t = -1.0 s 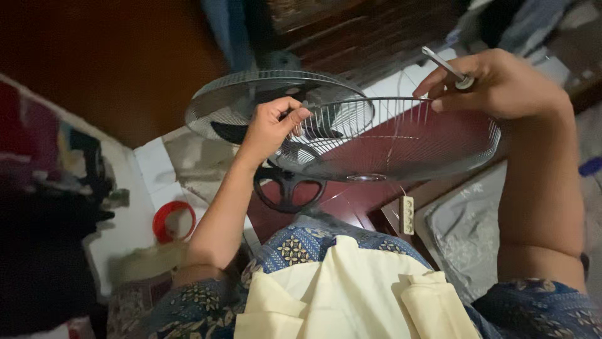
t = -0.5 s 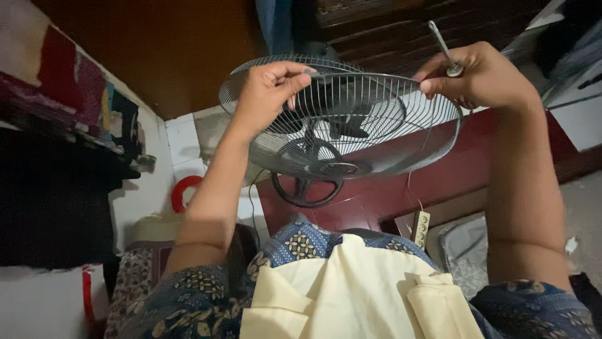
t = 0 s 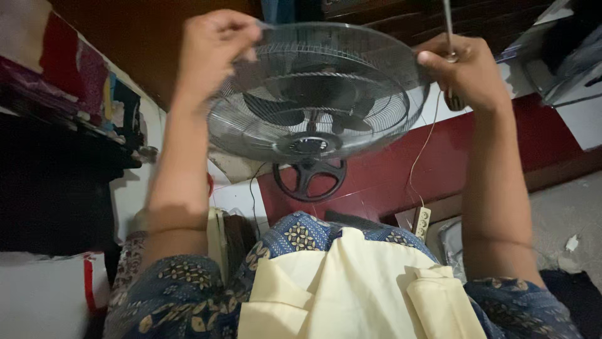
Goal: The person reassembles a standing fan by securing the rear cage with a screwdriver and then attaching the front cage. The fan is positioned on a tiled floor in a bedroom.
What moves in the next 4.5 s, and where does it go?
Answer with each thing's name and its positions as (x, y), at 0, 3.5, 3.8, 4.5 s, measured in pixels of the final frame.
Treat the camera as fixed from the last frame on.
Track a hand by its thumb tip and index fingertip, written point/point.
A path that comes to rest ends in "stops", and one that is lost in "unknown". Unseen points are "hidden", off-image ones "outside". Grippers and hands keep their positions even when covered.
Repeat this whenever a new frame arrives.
round wire front fan cage: (315, 94) (320, 84) (320, 81) (313, 99)
screwdriver: (451, 57) hidden hidden (306, 65)
left hand: (253, 35)/(255, 32) (178, 49)/(186, 53) (211, 111)/(215, 104) (268, 67)/(267, 77)

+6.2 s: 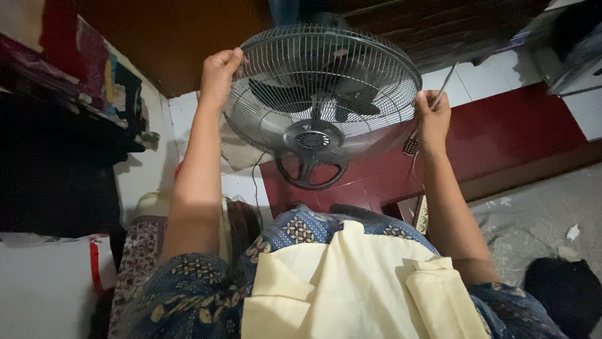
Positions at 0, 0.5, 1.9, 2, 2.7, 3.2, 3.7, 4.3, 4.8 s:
round wire front fan cage: (320, 99) (324, 96) (323, 89) (322, 89) (327, 87) stops
screwdriver: (430, 110) (434, 106) (432, 106) (431, 104) (437, 99) (438, 99) (435, 102) (438, 96) (436, 101)
black standing fan: (318, 87) (318, 87) (318, 87) (318, 87) (322, 82) (324, 83) (327, 82) stops
left hand: (240, 51)/(245, 65) (245, 50)/(252, 64) (242, 52)/(241, 54) (240, 52)/(236, 52) (245, 51)/(240, 53) (251, 53)/(243, 57) (250, 50)/(243, 53) (263, 69)/(244, 44) (286, 104)/(253, 46)
right hand: (421, 91)/(422, 96) (426, 87)/(427, 91) (422, 88)/(423, 92) (422, 87)/(423, 91) (428, 82)/(429, 84) (429, 82)/(430, 84) (429, 79)/(430, 82) (427, 81)/(430, 83) (427, 84)/(428, 86)

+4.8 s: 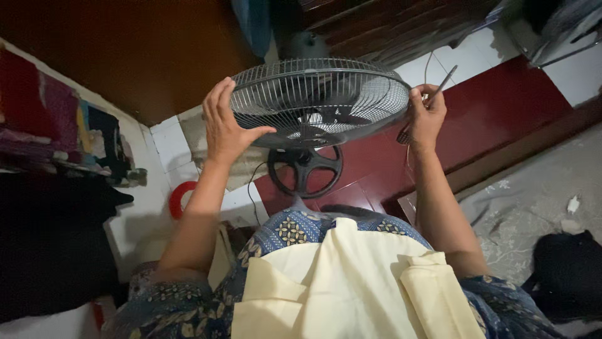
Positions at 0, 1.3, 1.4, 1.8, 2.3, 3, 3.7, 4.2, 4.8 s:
screwdriver: (426, 105) (436, 113) (436, 116) (431, 117) (431, 120) (428, 117) (419, 118) stops
left hand: (274, 132)/(231, 83) (271, 133)/(230, 87) (272, 134)/(230, 88) (273, 135)/(230, 89) (271, 136)/(229, 89) (273, 135)/(224, 89) (273, 132)/(221, 90) (271, 135)/(221, 92) (234, 124)/(204, 102)
right hand: (414, 90)/(416, 92) (426, 98)/(419, 99) (427, 98)/(419, 100) (427, 98)/(417, 102) (425, 101)/(418, 99) (420, 102)/(420, 91) (392, 117)/(420, 89) (396, 120)/(421, 88) (401, 115)/(423, 91)

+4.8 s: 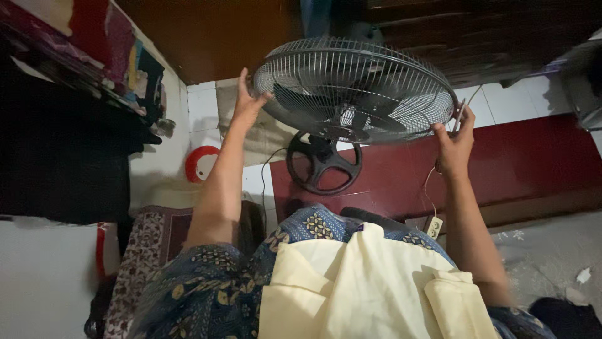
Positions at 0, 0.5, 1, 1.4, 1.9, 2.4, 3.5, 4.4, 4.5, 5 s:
round wire front fan cage: (353, 96) (355, 96) (356, 95) (356, 97) (356, 98) (356, 104) (362, 107) (348, 111) (348, 109) (372, 110)
screwdriver: (454, 130) (455, 130) (454, 131) (454, 131) (454, 133) (455, 138) (460, 138) (454, 147) (457, 146) (476, 144)
black standing fan: (352, 89) (353, 89) (354, 88) (354, 90) (355, 91) (355, 96) (358, 98) (350, 101) (351, 99) (374, 100)
left hand: (271, 95)/(248, 68) (262, 91)/(246, 71) (255, 80)/(245, 63) (248, 77)/(252, 74) (251, 81)/(250, 83) (250, 89)/(249, 87) (252, 89)/(256, 87) (246, 88)/(249, 88) (247, 87)/(250, 87) (304, 51)/(306, 48)
right hand: (434, 123)/(461, 106) (436, 127)/(460, 112) (435, 127)/(458, 112) (435, 128)/(458, 112) (438, 128)/(460, 110) (438, 130)/(459, 111) (443, 135)/(463, 111) (433, 139)/(461, 120) (436, 137)/(462, 118) (470, 112)/(459, 115)

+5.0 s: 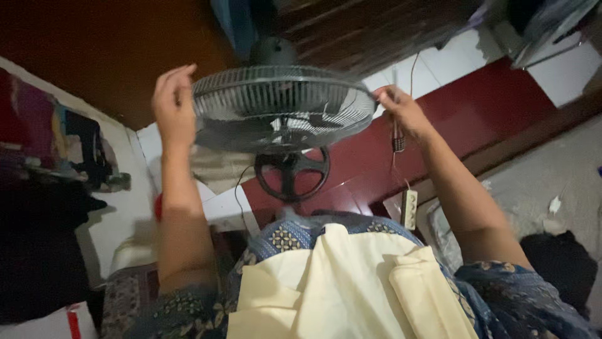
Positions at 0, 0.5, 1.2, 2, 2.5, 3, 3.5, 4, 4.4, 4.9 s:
round wire front fan cage: (282, 115) (273, 115) (276, 111) (281, 119) (283, 120) (279, 129) (286, 141) (282, 136) (289, 134) (285, 139)
screwdriver: (396, 118) (393, 104) (392, 103) (385, 115) (389, 117) (361, 139) (360, 150) (338, 152) (337, 157) (356, 150)
black standing fan: (281, 105) (276, 104) (276, 99) (276, 106) (278, 106) (277, 111) (285, 117) (277, 114) stops
left hand: (184, 81)/(191, 74) (166, 92)/(183, 97) (166, 110)/(178, 105) (171, 132)/(182, 123) (170, 126)/(180, 125) (198, 130)/(219, 133) (203, 137)/(219, 135) (212, 130)/(227, 132) (202, 118)/(218, 123) (189, 104)/(207, 104)
right hand: (380, 89)/(374, 93) (378, 91)/(358, 93) (382, 82)/(368, 83) (387, 96)/(377, 107) (394, 90)/(381, 109) (344, 103)/(340, 115) (340, 103)/(334, 116) (345, 107)/(330, 116) (353, 117)/(337, 123) (362, 97)/(350, 104)

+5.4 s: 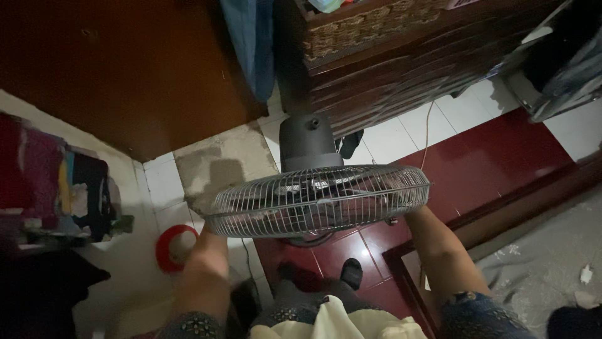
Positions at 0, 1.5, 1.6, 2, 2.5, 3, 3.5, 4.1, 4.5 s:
round wire front fan cage: (318, 211) (313, 172) (313, 171) (314, 166) (321, 173) (328, 172) (331, 184) (351, 210) (359, 220)
screwdriver: (390, 218) (372, 215) (371, 217) (367, 217) (367, 222) (365, 221) (364, 219) hidden hidden
black standing fan: (313, 184) (312, 160) (311, 159) (312, 152) (319, 158) (325, 155) (325, 163) (342, 173) (348, 181)
left hand: (219, 166)/(237, 168) (258, 193)/(268, 191) (259, 193)/(268, 191) (268, 190)/(272, 187) (270, 196)/(272, 195) (270, 196)/(275, 186) (270, 196)/(275, 191) (266, 184)/(274, 179) (279, 185)/(289, 179)
right hand: (392, 165)/(382, 171) (382, 187)/(377, 193) (380, 188)/(377, 193) (371, 193)/(370, 194) (372, 193)/(367, 196) (370, 193)/(368, 195) (371, 187)/(367, 186) (377, 184)/(371, 184) (376, 188)/(371, 189)

